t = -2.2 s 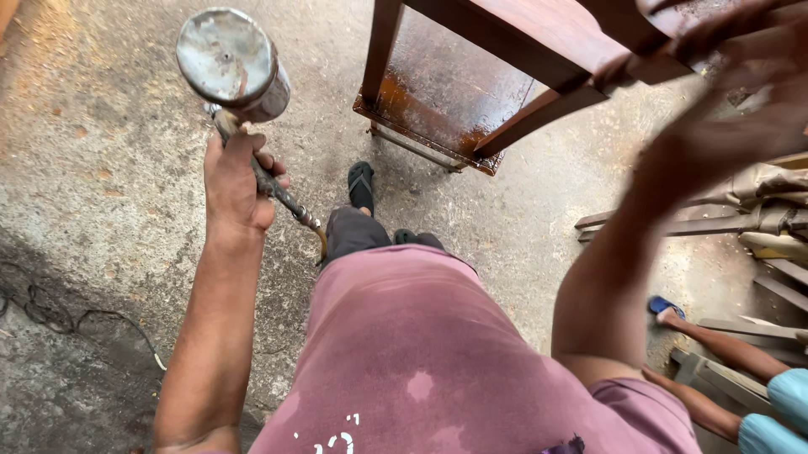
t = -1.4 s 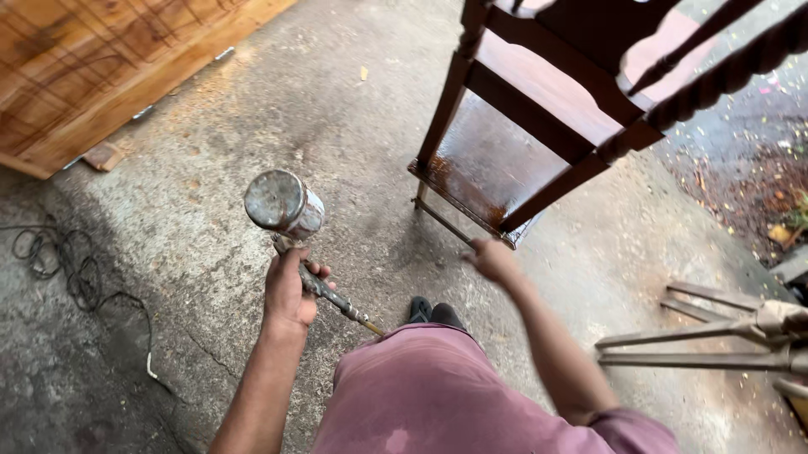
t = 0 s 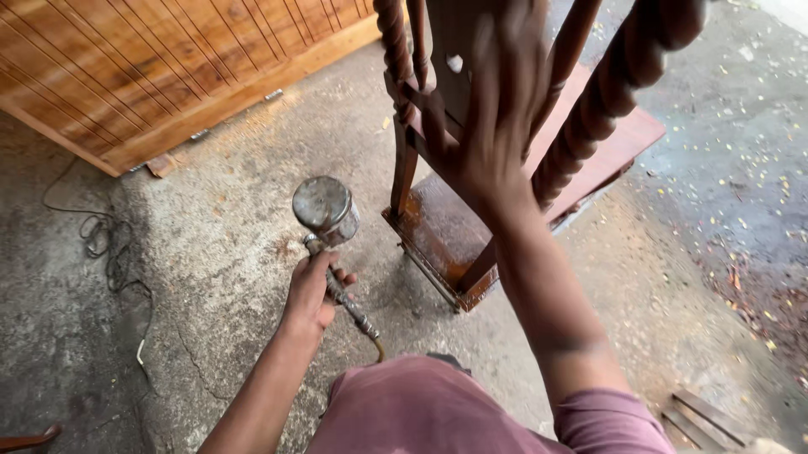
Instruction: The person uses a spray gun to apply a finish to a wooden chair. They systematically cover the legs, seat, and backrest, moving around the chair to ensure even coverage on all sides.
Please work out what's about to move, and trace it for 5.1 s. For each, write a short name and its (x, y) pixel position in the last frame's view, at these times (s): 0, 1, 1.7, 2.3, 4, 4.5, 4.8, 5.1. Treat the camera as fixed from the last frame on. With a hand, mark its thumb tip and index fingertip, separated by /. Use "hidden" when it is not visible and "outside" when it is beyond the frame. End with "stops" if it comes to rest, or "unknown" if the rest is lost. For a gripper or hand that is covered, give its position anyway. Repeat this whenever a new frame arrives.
metal spray gun with cup: (326, 240) (278, 256) (279, 263) (334, 264) hidden (275, 361) (370, 288) (413, 226)
yellow air hose: (380, 351) (354, 359) (344, 371) (397, 391) (350, 434) outside (309, 432) outside
left hand: (333, 254)/(335, 258) (291, 276)/(290, 275) (288, 276)/(293, 274) (336, 289)/(339, 292) outside outside (359, 361)/(360, 362) (394, 325)/(387, 312)
right hand: (444, 108)/(482, 54) (414, 114)/(466, 74) (328, 313)/(318, 253) (355, 341)/(340, 291) unknown

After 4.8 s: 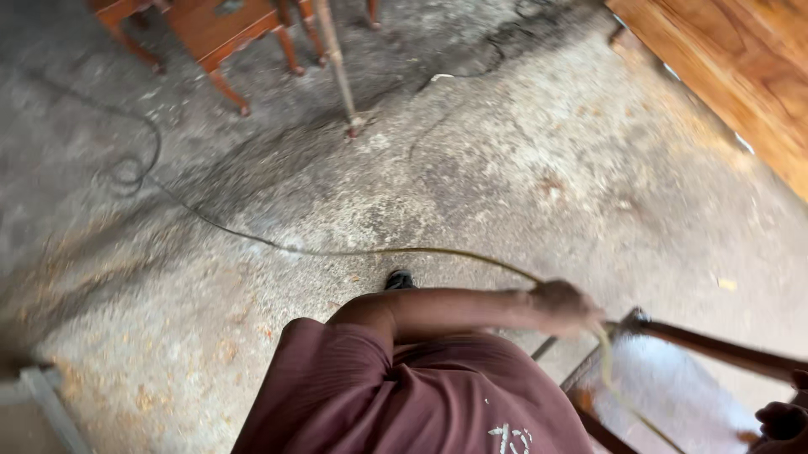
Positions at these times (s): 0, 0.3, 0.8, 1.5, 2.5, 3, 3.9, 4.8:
metal spray gun with cup: (789, 416) outside outside outside outside outside outside hidden
yellow air hose: (505, 266) (510, 270) (629, 255) (694, 179) (716, 272) (730, 335) (705, 347) outside
dark carved wooden chair: (720, 353) (720, 353) (720, 353) (720, 353) (720, 353) (720, 353) (720, 353) outside
left hand: (583, 328)/(577, 327) (630, 377)/(633, 364) (685, 417)/(691, 425) (663, 349)/(670, 367) (665, 441)/(655, 450) (637, 418)/(623, 423) outside unknown
right hand: outside/(803, 359) outside outside/(780, 400) (799, 372)/(750, 363) outside outside outside unknown

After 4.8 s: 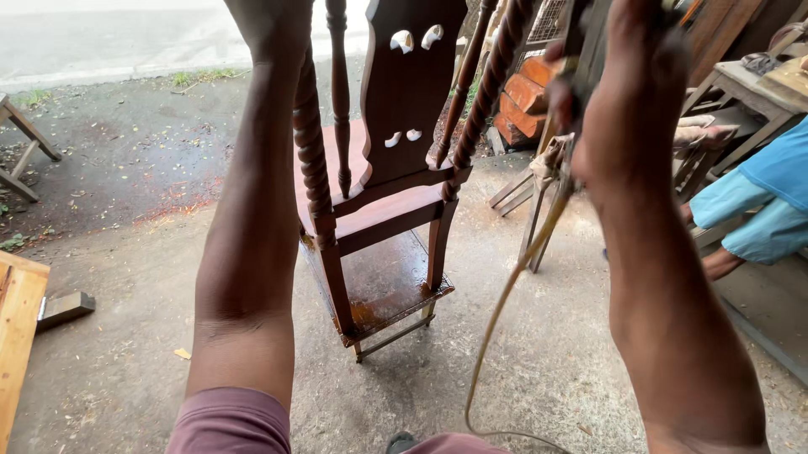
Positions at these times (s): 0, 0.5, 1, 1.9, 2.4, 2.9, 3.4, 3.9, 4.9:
metal spray gun with cup: (587, 50) (615, 88) (642, 124) (637, 18) outside outside outside outside outside
yellow air hose: (495, 315) (511, 337) (528, 358) (611, 342) (620, 337) (639, 331) (640, 358) (637, 337) (641, 295)
dark carved wooden chair: (385, 177) hidden hidden (388, 152) (386, 153) (398, 150) (393, 150) (391, 154) (371, 148)

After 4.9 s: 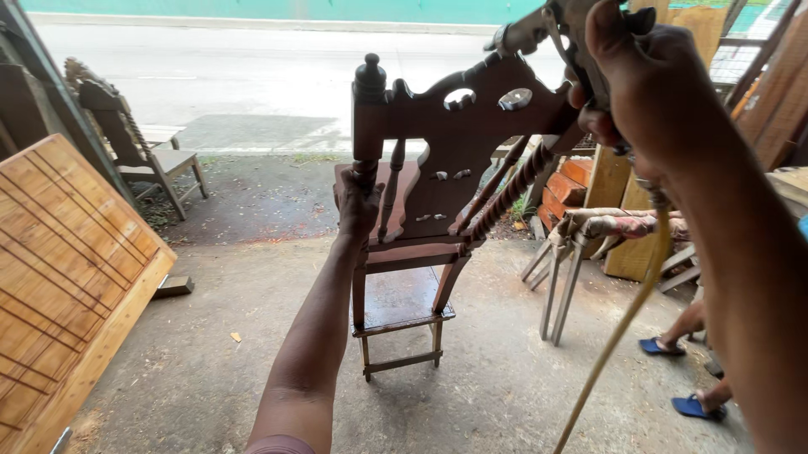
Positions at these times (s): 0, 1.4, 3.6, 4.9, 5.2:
metal spray gun with cup: (574, 32) (521, 40) (451, 261) (402, 309) (393, 347)
yellow air hose: (612, 347) (570, 331) (409, 387) (446, 439) (458, 447)
dark carved wooden chair: (423, 208) (412, 217) (393, 251) stops
right hand: (607, 13)/(582, 79) outside/(519, 53) (438, 297)/(434, 288) (418, 328)/(415, 320) (421, 362)/(416, 351)

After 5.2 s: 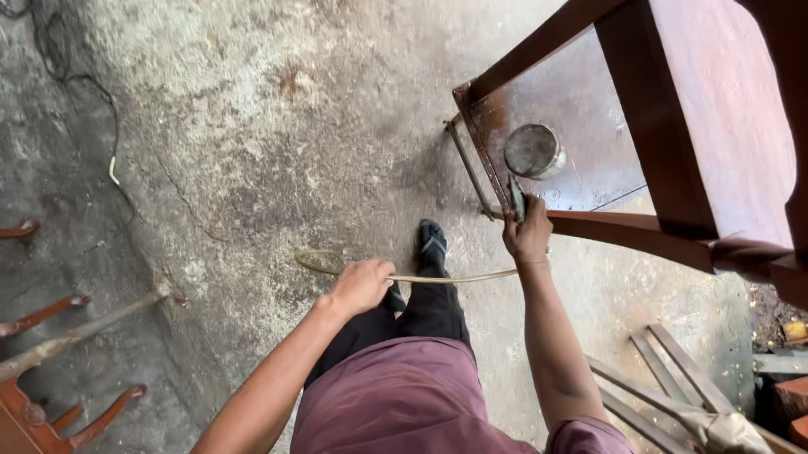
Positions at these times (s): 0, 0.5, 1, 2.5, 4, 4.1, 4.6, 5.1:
metal spray gun with cup: (525, 172) (559, 161) (562, 222) hidden (558, 136) (583, 142) outside hidden
yellow air hose: (410, 279) (429, 285) (463, 220) (587, 299) (485, 134) (494, 131) (631, 105) (761, 84)
left hand: (392, 289)/(390, 284) (417, 281)/(412, 271) (545, 274)/(545, 272) (513, 244)/(510, 226) (480, 122)/(491, 115) (491, 115)/(501, 110) (628, 7)/outside outside
right hand: (509, 216)/(524, 206) (539, 202)/(550, 198) (540, 276)/(553, 250) unknown

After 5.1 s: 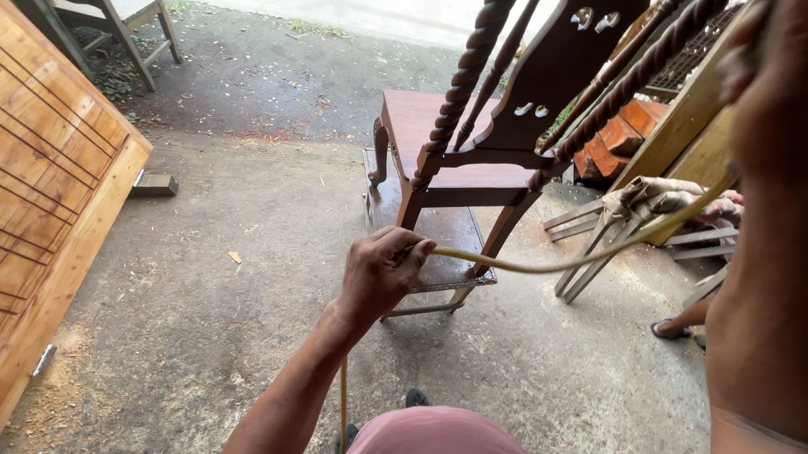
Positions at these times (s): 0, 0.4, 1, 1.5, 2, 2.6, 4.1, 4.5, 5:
metal spray gun with cup: (761, 38) (522, 156) (510, 163) outside outside outside (756, 46) (799, 109) (803, 178)
yellow air hose: (486, 261) (483, 315) (489, 303) (438, 262) (465, 237) (431, 198) (537, 297) (544, 321) (659, 327)
left hand: (428, 245)/(424, 245) (466, 237)/(471, 204) (476, 241)/(475, 199) (371, 187)/(367, 177) (405, 220)/(394, 196) (354, 113)/(333, 91) (466, 263)/(468, 257) (563, 197)/(565, 152) (706, 26)/outside
right hand: (683, 56)/(683, 82) (534, 225)/(526, 222) (522, 220)/(505, 220) (761, 4)/(686, 27) outside/(766, 19) outside/(709, 31) (760, 55)/(754, 92) (784, 150)/(743, 161) (789, 215)/(745, 232)

